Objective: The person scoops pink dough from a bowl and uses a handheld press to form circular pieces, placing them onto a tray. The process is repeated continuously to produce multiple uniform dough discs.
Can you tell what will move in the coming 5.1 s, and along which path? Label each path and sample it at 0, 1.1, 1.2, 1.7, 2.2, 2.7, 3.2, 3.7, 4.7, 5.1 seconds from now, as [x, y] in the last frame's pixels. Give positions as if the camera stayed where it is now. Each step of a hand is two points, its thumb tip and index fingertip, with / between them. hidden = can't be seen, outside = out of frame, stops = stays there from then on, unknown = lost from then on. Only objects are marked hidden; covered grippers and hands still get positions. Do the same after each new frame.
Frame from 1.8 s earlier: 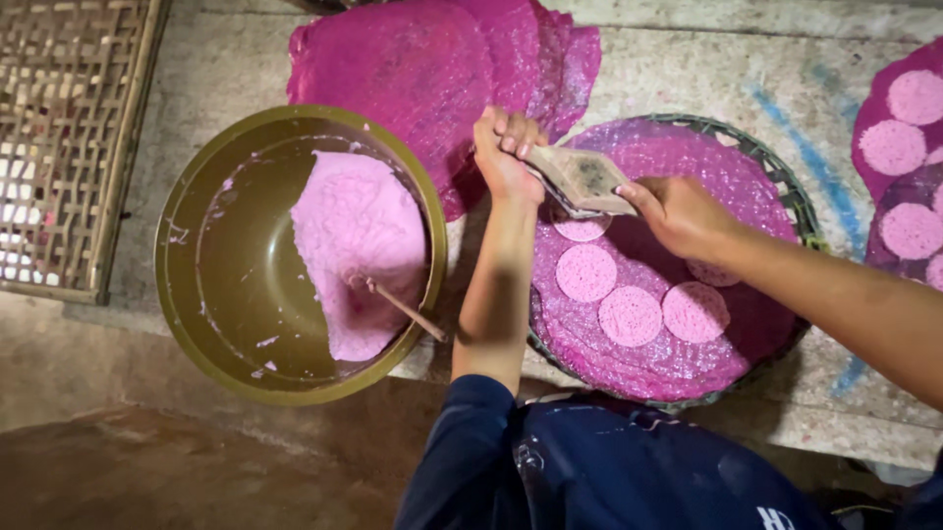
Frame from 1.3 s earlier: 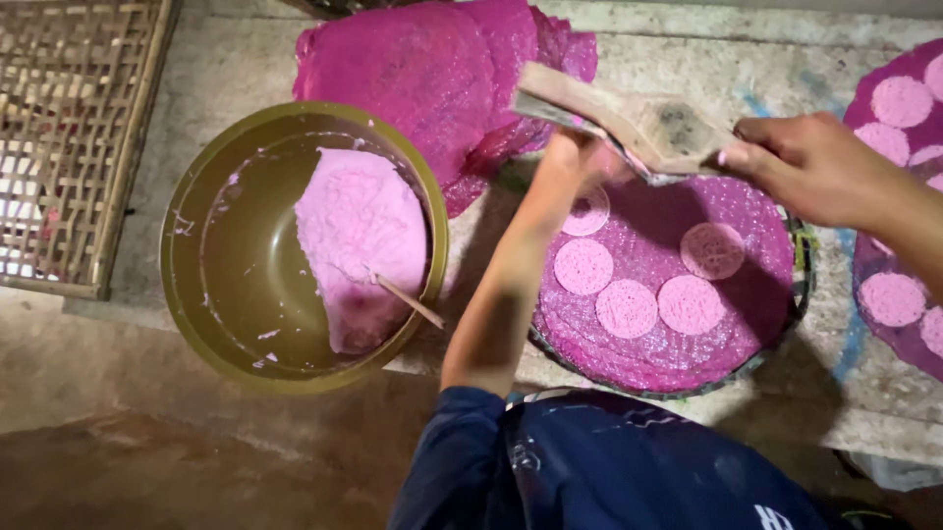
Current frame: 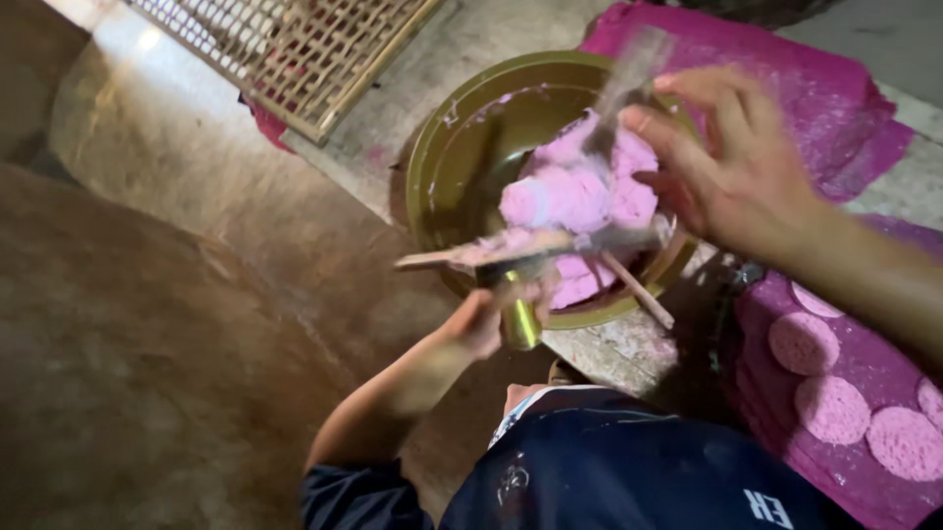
wooden hand dough press with brass nozzle: [538, 243] [466, 217] [483, 211] [565, 218] [559, 215] [558, 214] [566, 215] [540, 199] [518, 164] [428, 124]
small wooden spatula: [634, 287] [653, 282] [654, 259] [601, 222] [586, 225] [584, 231] [593, 228] [588, 213] [582, 193] [583, 184]
left hand: [530, 283]/[543, 266] [493, 222]/[467, 187] [516, 216]/[490, 179] [600, 241]/[599, 193] [575, 228]/[566, 164] [585, 238]/[585, 193] [582, 232]/[573, 158] [556, 205]/[537, 148] [547, 181]/[517, 135] [464, 150]/[435, 111]
right hand: [662, 186]/[661, 135] [710, 289]/[682, 275] [708, 273]/[681, 257] [623, 226]/[619, 213] [605, 224]/[595, 210] [622, 219]/[617, 206] [630, 234]/[624, 222] [650, 221]/[635, 200] [607, 214]/[600, 182] [622, 221]/[606, 195]

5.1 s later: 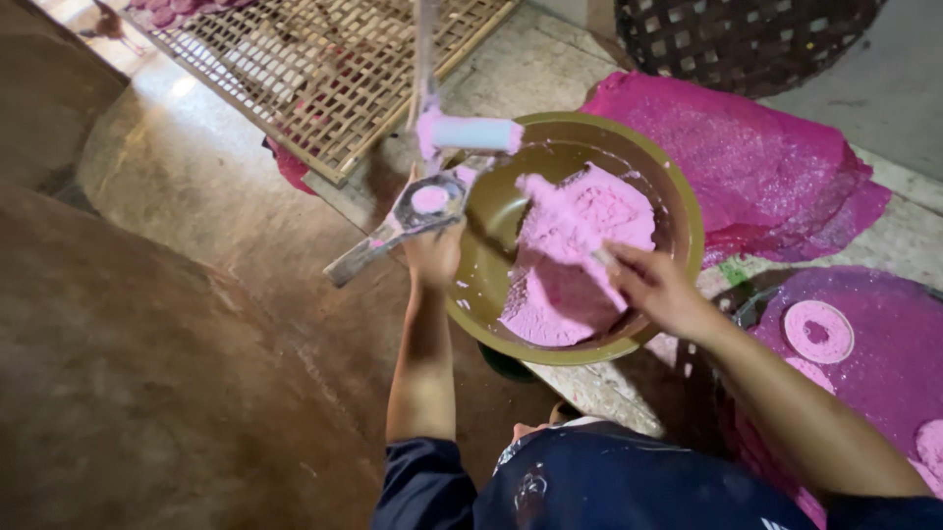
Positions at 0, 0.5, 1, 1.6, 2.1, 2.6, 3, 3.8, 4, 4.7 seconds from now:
wooden hand dough press with brass nozzle: [430, 184] [401, 191] [760, 359] [823, 424] [876, 344] [851, 263] [861, 262] outside outside outside
small wooden spatula: [578, 240] [562, 274] [513, 245] stops
round woven tray with magenta liner: [858, 395] [858, 395] [858, 395] [858, 395] [858, 395] [858, 395] [858, 395] [807, 377] [807, 383] [820, 382]
thin white ring mold: [818, 331] [818, 331] [818, 331] [818, 331] [818, 331] [818, 331] [818, 331] [818, 331] [818, 331] [769, 380]
left hand: [463, 208]/[438, 172] [440, 217]/[427, 196] [688, 410]/[709, 361] [801, 463]/[821, 434] [826, 199]/[911, 185] [784, 152]/[806, 156] [805, 144]/[835, 153] [707, 268]/[708, 251] [682, 297]/[688, 281] [722, 423]/[750, 332]
right hand: [615, 280]/[599, 253] [597, 296]/[576, 271] outside [905, 452]/[923, 371] [925, 412]/[854, 435] [888, 307]/[845, 357] [904, 307]/[854, 342] outside outside outside

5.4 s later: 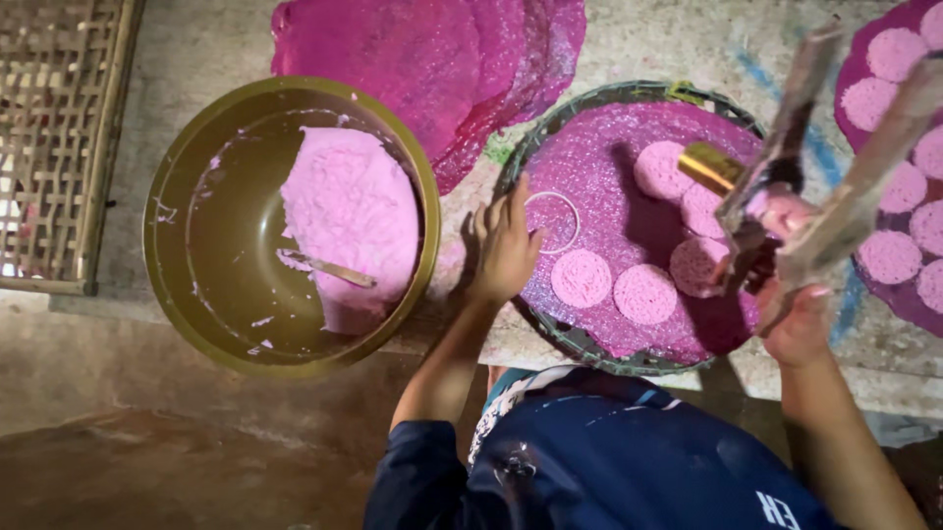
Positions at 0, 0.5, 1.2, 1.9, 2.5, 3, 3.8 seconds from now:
wooden hand dough press with brass nozzle: [796, 209] [621, 225] [585, 181] [577, 185] [566, 177] [785, 181] [856, 237]
round woven tray with magenta liner: [641, 228] [656, 222] [656, 222] [656, 222] [656, 222] [659, 236] [650, 225]
thin white ring mold: [550, 222] [550, 226] [550, 226] [550, 226] [550, 226] [566, 231] [649, 225]
left hand: [550, 234]/[518, 174] [457, 143]/[520, 116] [465, 129]/[479, 131] [462, 125]/[481, 128] [452, 113]/[490, 102] [564, 271]/[558, 181] [636, 261]/[653, 178]
right hand: [820, 294]/[752, 230] [681, 223]/[663, 272] [629, 194]/[660, 231] [627, 193]/[642, 236] [619, 199]/[614, 210] [829, 258]/[766, 258] [895, 325]/[808, 293]

